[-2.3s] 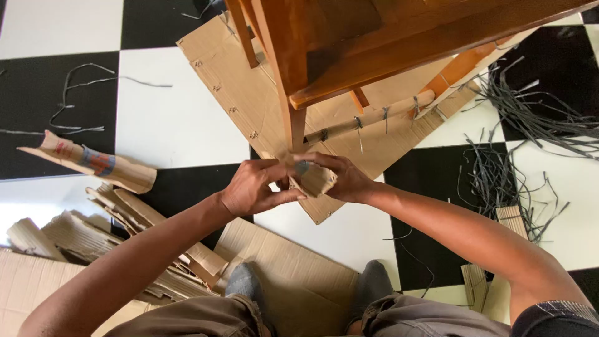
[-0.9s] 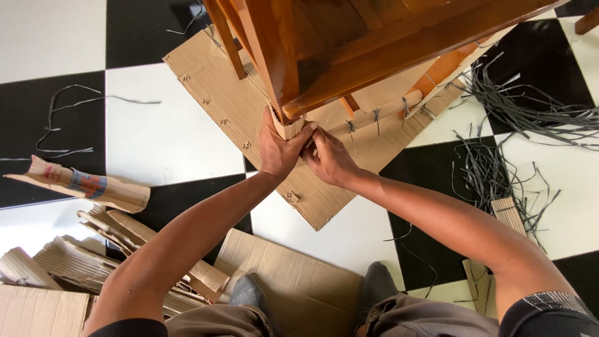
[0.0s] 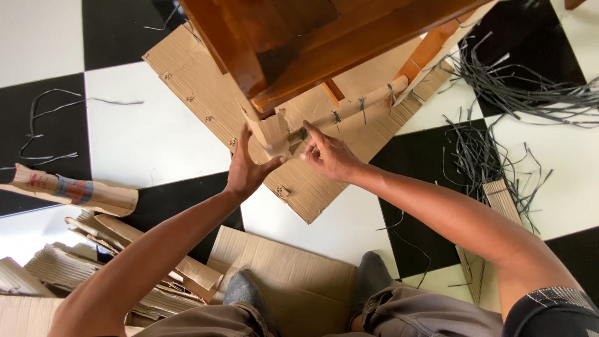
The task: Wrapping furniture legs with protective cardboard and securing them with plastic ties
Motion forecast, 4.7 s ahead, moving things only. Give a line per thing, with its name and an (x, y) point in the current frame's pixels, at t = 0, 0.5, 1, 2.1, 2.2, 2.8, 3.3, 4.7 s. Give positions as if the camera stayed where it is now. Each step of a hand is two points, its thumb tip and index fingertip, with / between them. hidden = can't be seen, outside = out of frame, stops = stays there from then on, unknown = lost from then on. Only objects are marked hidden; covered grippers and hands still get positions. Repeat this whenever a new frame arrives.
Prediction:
folded cardboard sleeve: (271, 133) (271, 133) (271, 133) (271, 133) (271, 133) (271, 133) (271, 133) (281, 121)
dark plastic tie: (399, 221) (399, 221) (405, 199) (363, 178) (351, 185) (279, 186) (280, 182) (260, 140)
left hand: (290, 158)/(245, 124) (326, 206)/(322, 197) (350, 210)/(345, 203) (341, 187)/(334, 166) (324, 181)/(322, 174) (265, 186)/(266, 189) (297, 185)/(292, 186) (304, 130)/(281, 99)
right hand: (305, 155)/(305, 123) (383, 165)/(382, 168) (420, 200)/(420, 186) (357, 187)/(357, 185) (335, 186)/(337, 184) (361, 178)/(367, 180) (290, 179)/(290, 174) (281, 136)/(288, 132)

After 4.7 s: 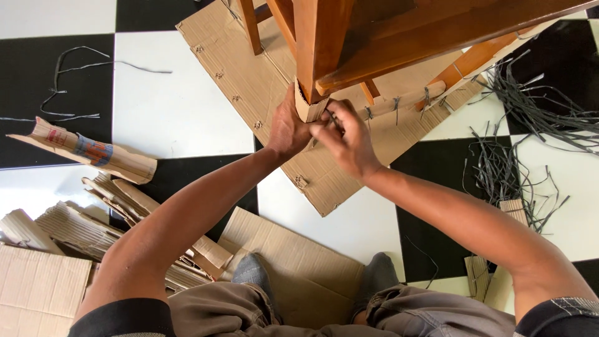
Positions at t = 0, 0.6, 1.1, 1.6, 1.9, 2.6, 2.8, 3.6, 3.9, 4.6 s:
folded cardboard sleeve: (310, 109) (310, 113) (304, 124) (304, 125) (305, 125) (304, 125) (304, 125) (307, 127) (306, 124) (300, 113)
dark plastic tie: (325, 114) (324, 108) (319, 108) (290, 95) (295, 107) (284, 92) (296, 115) (337, 99) (334, 102) (332, 98)
left hand: (330, 121)/(311, 86) (316, 133)/(302, 84) (285, 96)/(287, 55) (290, 98)/(296, 95) (291, 98)/(302, 62) (291, 95)/(292, 83) (295, 99)/(288, 74) (295, 99)/(298, 83) (293, 97)/(303, 96) (297, 99)/(287, 105)
right hand: (311, 123)/(316, 120) (294, 121)/(309, 112) (298, 125)/(308, 109) (301, 126)/(308, 107) (300, 128)/(308, 108) (296, 128)/(309, 105) (295, 129)/(310, 107) (363, 76)/(363, 71) (342, 94)/(347, 82) (339, 105)/(340, 110)

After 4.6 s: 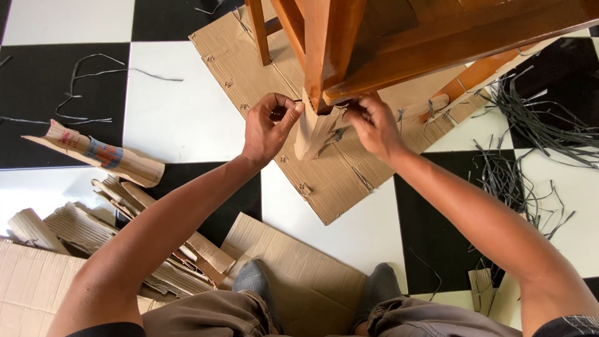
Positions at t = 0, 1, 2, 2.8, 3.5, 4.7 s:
dark plastic tie: (339, 107) (322, 118) (317, 134) (314, 151) (313, 130) (315, 137)
left hand: (304, 107)/(295, 113) (293, 133)/(298, 121) (318, 131)/(315, 139) (322, 153)/(319, 151) (308, 140)/(314, 132) (312, 139)/(312, 146)
right hand: (345, 113)/(346, 118) (321, 124)/(324, 121) (319, 143)/(316, 145) (315, 135)/(316, 135) (318, 134)/(316, 136) (328, 153)/(324, 154)

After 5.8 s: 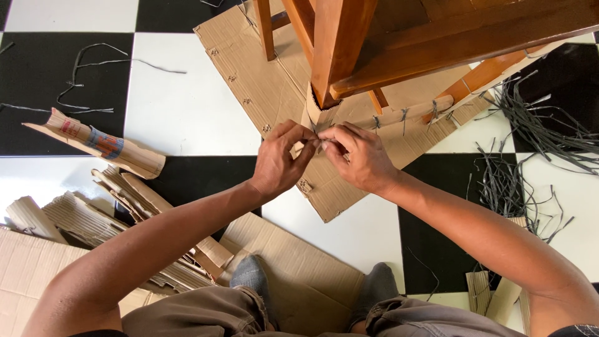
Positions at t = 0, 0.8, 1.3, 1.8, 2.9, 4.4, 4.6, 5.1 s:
dark plastic tie: (318, 137) (320, 123) (317, 126) (317, 129) (321, 119) (324, 135) stops
left hand: (315, 142)/(314, 144) (313, 130)/(312, 126) (310, 127)/(313, 123) (314, 134)/(310, 134) (303, 114)/(303, 113) (323, 143)/(323, 142) (324, 143)/(322, 142) (314, 147)/(320, 141)
right hand: (326, 141)/(321, 139) (327, 129)/(328, 127) (323, 132)/(321, 132) (324, 132)/(325, 131) (348, 132)/(336, 128) (331, 137)/(331, 136) (321, 133)/(323, 136) (323, 127)/(324, 128)

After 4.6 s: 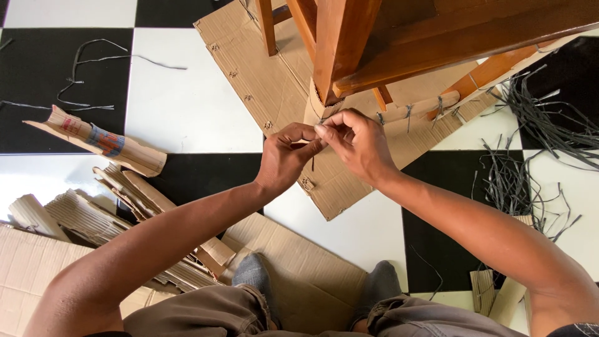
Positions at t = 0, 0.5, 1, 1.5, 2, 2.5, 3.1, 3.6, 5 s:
dark plastic tie: (318, 137) (318, 132) (317, 131) (316, 121) (317, 118) (315, 116) (313, 119) (314, 115) (329, 118)
left hand: (324, 140)/(322, 139) (314, 143)/(319, 137) (308, 141)/(320, 140) (306, 123)/(316, 116) (312, 118)/(313, 119) (309, 120)/(308, 121) (310, 128)/(310, 121) (304, 117)/(305, 115) (308, 198)/(305, 194)
right hand: (321, 130)/(323, 132) (322, 123)/(323, 125) (325, 124)/(317, 124) (319, 122)/(319, 124) (319, 118)/(320, 116) (323, 118)/(320, 120) (319, 124)/(319, 121) (324, 124)/(323, 121) (402, 146)/(401, 149)

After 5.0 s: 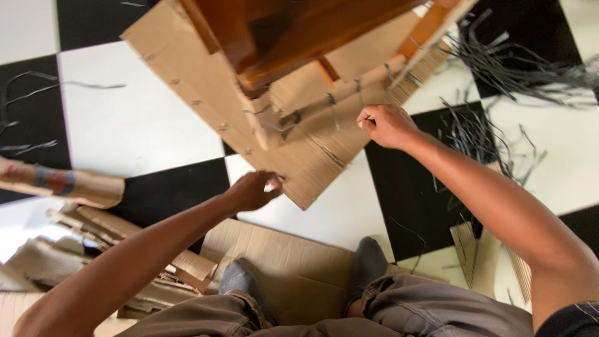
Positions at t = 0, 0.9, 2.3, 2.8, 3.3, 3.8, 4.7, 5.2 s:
folded cardboard sleeve: (262, 120) (262, 120) (262, 120) (262, 120) (276, 106) (276, 112) stops
dark plastic tie: hidden (430, 154) (290, 162) (340, 159) (311, 162) (319, 155) (317, 125) (254, 97)
left hand: (280, 192)/(278, 189) (300, 201)/(299, 200) (285, 160)/(282, 162) (270, 142)/(256, 124) (282, 130)/(271, 101) (261, 126)/(272, 96) (262, 101)/(264, 97) (241, 104)/(242, 101)
right hand: (365, 123)/(365, 126) (424, 178)/(431, 186) (293, 171)/(290, 167) (320, 125)/(321, 132) (290, 124)/(288, 126) (295, 124)/(292, 127) (300, 100)/(297, 91) (299, 97)/(301, 101)

